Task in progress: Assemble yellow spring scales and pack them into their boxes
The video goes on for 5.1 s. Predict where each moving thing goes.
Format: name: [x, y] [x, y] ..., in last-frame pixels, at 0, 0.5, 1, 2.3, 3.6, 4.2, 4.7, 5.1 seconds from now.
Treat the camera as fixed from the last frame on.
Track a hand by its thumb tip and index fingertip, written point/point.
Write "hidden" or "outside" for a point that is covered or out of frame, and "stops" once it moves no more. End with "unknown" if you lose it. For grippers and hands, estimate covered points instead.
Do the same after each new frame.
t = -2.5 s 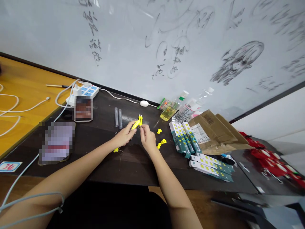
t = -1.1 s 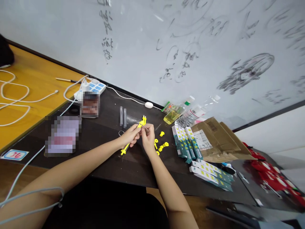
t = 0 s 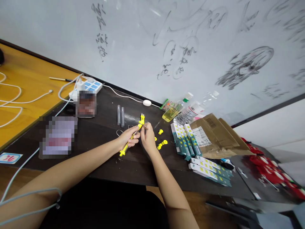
yellow spring scale: [131, 139] [131, 139] [129, 136] [128, 137] [137, 131] [134, 135] [133, 135] [129, 142]
left hand: [140, 127]/[139, 132] [139, 126]/[134, 135] [136, 125]/[138, 131] [137, 127]/[140, 131] [141, 132]/[145, 124] [142, 136]/[147, 127] stops
right hand: [143, 128]/[142, 130] [144, 128]/[143, 131] [144, 127]/[142, 129] [143, 128]/[145, 131] [148, 126]/[153, 134] [145, 132]/[155, 138] [145, 132]/[154, 138] [144, 133]/[151, 138]

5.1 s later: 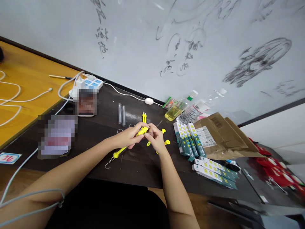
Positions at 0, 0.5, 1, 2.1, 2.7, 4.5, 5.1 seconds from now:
yellow spring scale: [130, 142] [130, 141] [136, 137] [130, 138] [137, 133] [136, 136] [162, 132]
left hand: [143, 136]/[149, 128] [143, 135]/[147, 121] [143, 138]/[148, 124] [141, 126]/[144, 123] [143, 134]/[144, 134] [144, 131]/[138, 128] [148, 142]/[148, 139]
right hand: [145, 133]/[153, 138] [150, 130]/[147, 128] [147, 134]/[146, 132] [139, 134]/[138, 129] [146, 136]/[146, 121] unknown

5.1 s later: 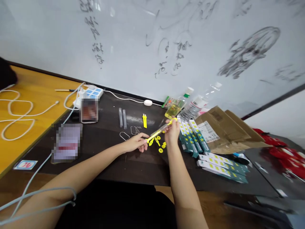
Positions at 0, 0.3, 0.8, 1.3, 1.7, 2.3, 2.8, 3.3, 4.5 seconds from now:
yellow spring scale: [161, 130] [156, 127] [155, 128] [161, 126] [156, 127] [154, 128] [152, 126] [142, 132] [140, 134]
left hand: [148, 141]/[148, 138] [146, 139]/[144, 127] [146, 139]/[143, 124] [146, 138]/[142, 123] [146, 138]/[142, 122] [148, 144]/[146, 127] [147, 141]/[146, 141] [145, 130]/[142, 128] [145, 131]/[147, 125]
right hand: [174, 118]/[171, 117] [166, 119]/[167, 117] [166, 119]/[169, 114] [168, 119]/[173, 113] [167, 119]/[172, 113] [163, 119]/[166, 113] [156, 121]/[149, 122] [147, 124]/[141, 126] [212, 170]/[209, 165]

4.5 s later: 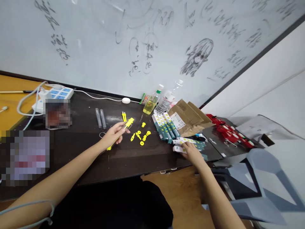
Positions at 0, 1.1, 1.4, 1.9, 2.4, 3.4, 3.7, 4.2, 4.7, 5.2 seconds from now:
yellow spring scale: [121, 132] [115, 123] [114, 124] [117, 126] [116, 125] [115, 129] [111, 125] [107, 126] [107, 121] [109, 125]
long teal and white box: [189, 152] [129, 145] [130, 146] [126, 148] [129, 144] [131, 144] [132, 144] [131, 147] [134, 151] [134, 153]
left hand: [126, 129]/[127, 123] [118, 124]/[119, 119] [118, 124]/[119, 119] [120, 127]/[122, 121] [119, 125]/[121, 121] [120, 123]/[122, 123] [116, 126]/[120, 124] [109, 129]/[110, 125] [117, 129]/[118, 124] [114, 132]/[128, 125]
right hand: [184, 152]/[181, 148] [123, 126]/[123, 117] [123, 125]/[124, 118] [124, 125]/[126, 120] [125, 125]/[127, 118] [126, 127]/[130, 120] [126, 128]/[129, 121] [121, 136]/[123, 125] [126, 130]/[124, 123] [124, 133]/[119, 125]

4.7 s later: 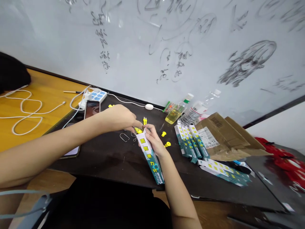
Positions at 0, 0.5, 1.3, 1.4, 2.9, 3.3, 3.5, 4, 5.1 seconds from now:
yellow spring scale: [130, 123] [131, 127] [141, 126] [142, 128] hidden hidden hidden hidden hidden
long teal and white box: [151, 158] [150, 160] [152, 157] [153, 158] [152, 155] [155, 149] [156, 140] [170, 134] [160, 132]
left hand: [137, 132]/[139, 127] [134, 134]/[148, 130] [138, 121]/[139, 116] [141, 127]/[141, 123] [142, 132]/[145, 128] [164, 129]/[166, 123] [164, 131]/[167, 124] [173, 136]/[172, 139] [167, 134]/[164, 121]
right hand: [146, 134]/[144, 128] [143, 137]/[140, 128] [149, 133]/[145, 125] [150, 132]/[146, 125] [152, 132]/[154, 121] [161, 133]/[174, 125] [161, 136]/[176, 128] [178, 134]/[178, 126] [168, 129]/[165, 120]

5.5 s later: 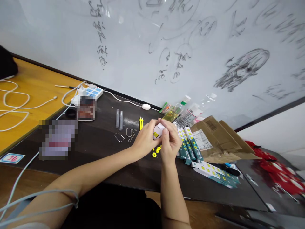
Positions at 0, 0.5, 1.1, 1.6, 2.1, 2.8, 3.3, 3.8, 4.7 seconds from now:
long teal and white box: [157, 132] [159, 134] [158, 133] [159, 133] [159, 135] [154, 143] [154, 143] [154, 143] [152, 141]
left hand: [164, 135]/[161, 125] [164, 135]/[162, 127] [161, 134]/[162, 128] [161, 134]/[163, 126] [167, 135]/[163, 125] [164, 124]/[167, 126] [164, 127]/[168, 127] [164, 128]/[167, 129] [153, 144]/[153, 137]
right hand: [165, 130]/[160, 122] [166, 130]/[160, 123] [162, 132]/[159, 126] [163, 131]/[162, 127] [168, 126]/[168, 127] [168, 128]/[167, 126] [169, 130]/[167, 125] [170, 133]/[171, 125] [139, 154]/[141, 144]

